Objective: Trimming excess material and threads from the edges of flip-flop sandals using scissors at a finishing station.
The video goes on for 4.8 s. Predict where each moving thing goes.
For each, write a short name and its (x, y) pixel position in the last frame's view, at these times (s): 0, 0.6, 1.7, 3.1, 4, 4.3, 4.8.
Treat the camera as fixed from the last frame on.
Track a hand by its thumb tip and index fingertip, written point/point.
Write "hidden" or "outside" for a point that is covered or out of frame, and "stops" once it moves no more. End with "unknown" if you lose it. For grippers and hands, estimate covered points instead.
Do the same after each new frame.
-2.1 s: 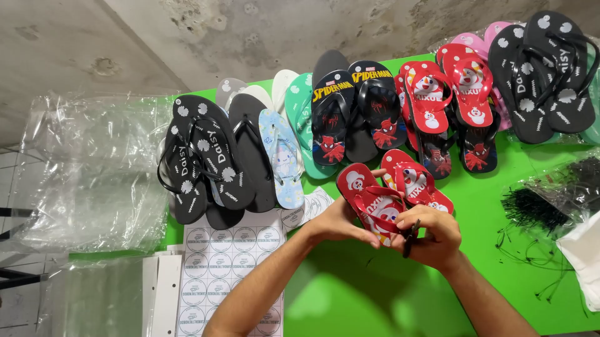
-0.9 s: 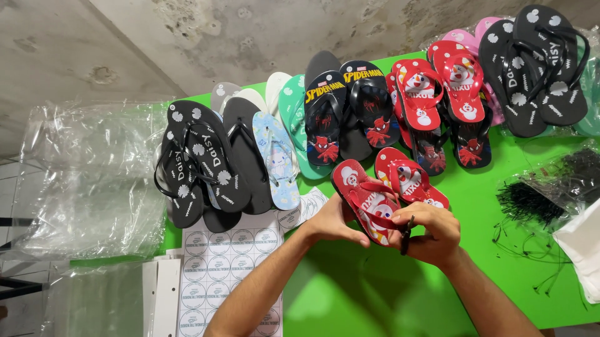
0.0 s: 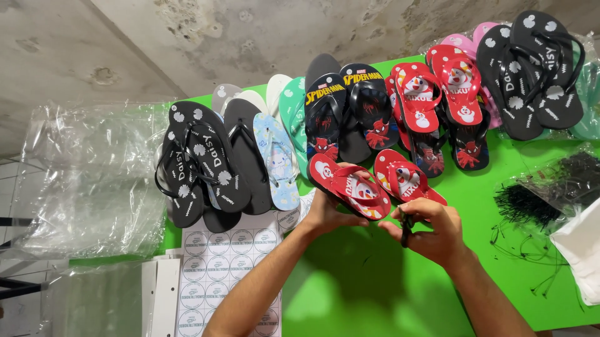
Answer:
small red snowman flip-flop: (350, 187) (344, 186) (333, 177) (336, 179) (343, 188) (342, 195) (343, 200)
black-handled scissors: (406, 227) (393, 227) (413, 245) (403, 226) (404, 230) (401, 226) (395, 225)
left hand: (366, 228)/(353, 168) (365, 218)/(353, 168) (361, 204)/(348, 167) (359, 211)/(342, 162) (367, 219)/(356, 169) (368, 224)/(346, 162) (369, 229)/(349, 173)
right hand: (388, 222)/(405, 208) (384, 215)/(380, 210) (412, 279)/(392, 232) (380, 234)/(394, 203) (387, 234)/(393, 212) (396, 219)/(393, 203) (414, 225)/(397, 219)

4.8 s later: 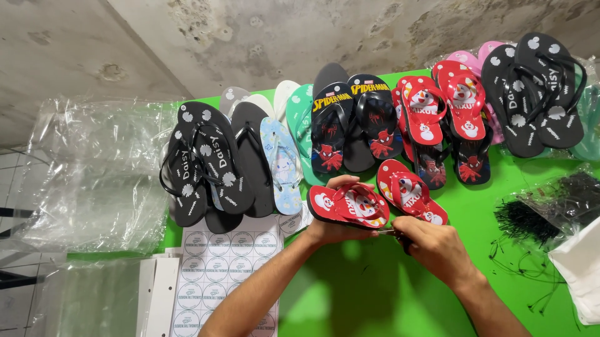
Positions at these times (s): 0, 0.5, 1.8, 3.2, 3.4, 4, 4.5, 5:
black-handled scissors: (397, 235) (393, 242) (388, 243) (387, 246) stops
left hand: (372, 237)/(355, 181) (373, 241)/(361, 186) (374, 241)/(369, 188) (373, 245)/(372, 187) (372, 244)/(373, 188) (374, 245)/(375, 189) (378, 248)/(377, 188) (378, 247)/(377, 187)
right hand: (416, 235)/(399, 228) (389, 233)/(400, 236) (382, 244)/(399, 241) (376, 247)/(384, 221) (377, 248)/(382, 222) (372, 252)/(388, 239) (377, 249)/(380, 232) (380, 245)/(375, 227)

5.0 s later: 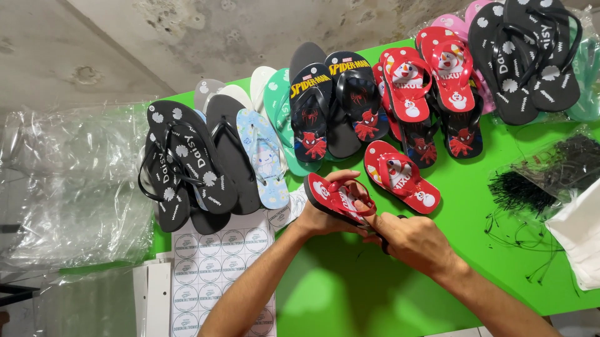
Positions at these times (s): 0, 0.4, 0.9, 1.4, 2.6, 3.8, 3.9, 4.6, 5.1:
right hand: (371, 232)/(364, 215) (372, 231)/(363, 213) (366, 234)/(362, 215) (365, 238)/(360, 206) (363, 241)/(377, 223) (364, 239)/(378, 226) (362, 242)/(376, 223) (363, 242)/(359, 207) (360, 244)/(357, 207)

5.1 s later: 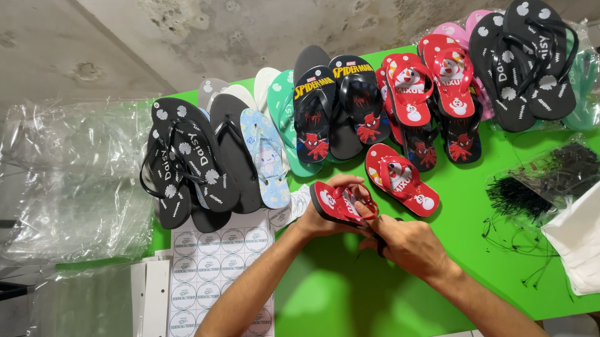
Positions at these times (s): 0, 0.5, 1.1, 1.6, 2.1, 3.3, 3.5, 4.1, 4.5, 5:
black-handled scissors: (376, 238) (377, 237) (376, 238) (377, 239) (377, 238) (385, 237) (388, 241) (398, 245) (398, 233) (392, 237)
left hand: (363, 235)/(361, 182) (361, 235)/(362, 182) (363, 235)/(362, 185) (363, 236)/(362, 185) (364, 236)/(363, 183) (364, 230)/(351, 167) (362, 230)/(352, 166) (365, 230)/(358, 172) (366, 239)/(364, 175) (358, 234)/(369, 177)
right hand: (360, 245)/(358, 208) (362, 243)/(359, 208) (361, 245)/(359, 209) (360, 245)/(358, 209) (361, 242)/(358, 210) (386, 230)/(370, 211) (387, 233)/(366, 219) (385, 237)/(370, 224) (386, 227)/(380, 213) (386, 230)/(377, 217)

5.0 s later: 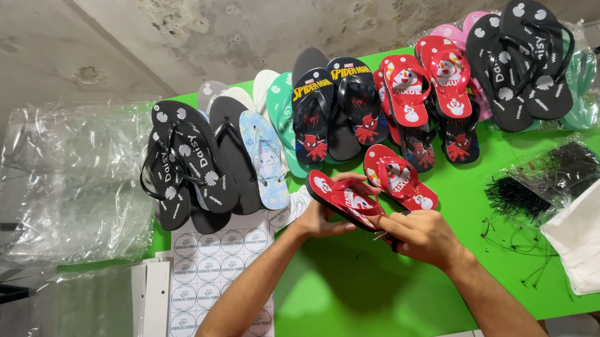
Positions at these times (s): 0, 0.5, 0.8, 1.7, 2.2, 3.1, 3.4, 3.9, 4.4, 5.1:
left hand: (356, 234)/(366, 177) (360, 239)/(370, 178) (362, 250)/(370, 177) (357, 243)/(369, 178) (362, 243)/(370, 178) (360, 229)/(357, 173) stops
right hand: (384, 229)/(375, 217) (384, 230)/(378, 214) (382, 231)/(375, 213) (384, 233)/(378, 218) (386, 229)/(380, 218) (382, 229)/(381, 223) (384, 228)/(383, 225) stops

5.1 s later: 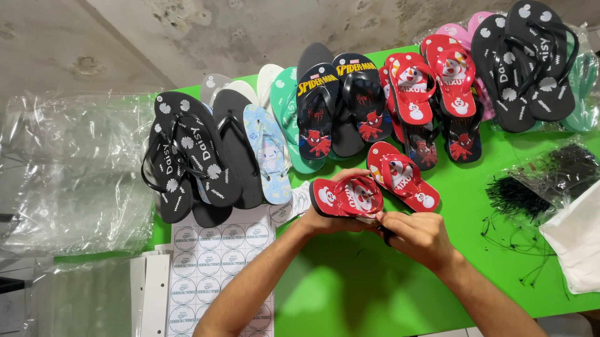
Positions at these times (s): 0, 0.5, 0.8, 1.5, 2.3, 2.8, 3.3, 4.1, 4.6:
black-handled scissors: (383, 231) (383, 233) (384, 231) (384, 231) (380, 230) (382, 228) (381, 233) (384, 228) (405, 224)
right hand: (384, 224)/(385, 225) (381, 229)/(382, 223) (382, 224)/(383, 223) (382, 226)/(382, 222) (383, 226)/(380, 224) (385, 222)/(381, 220) (384, 229)/(382, 224) (384, 223)/(381, 220) (381, 218)/(404, 201)

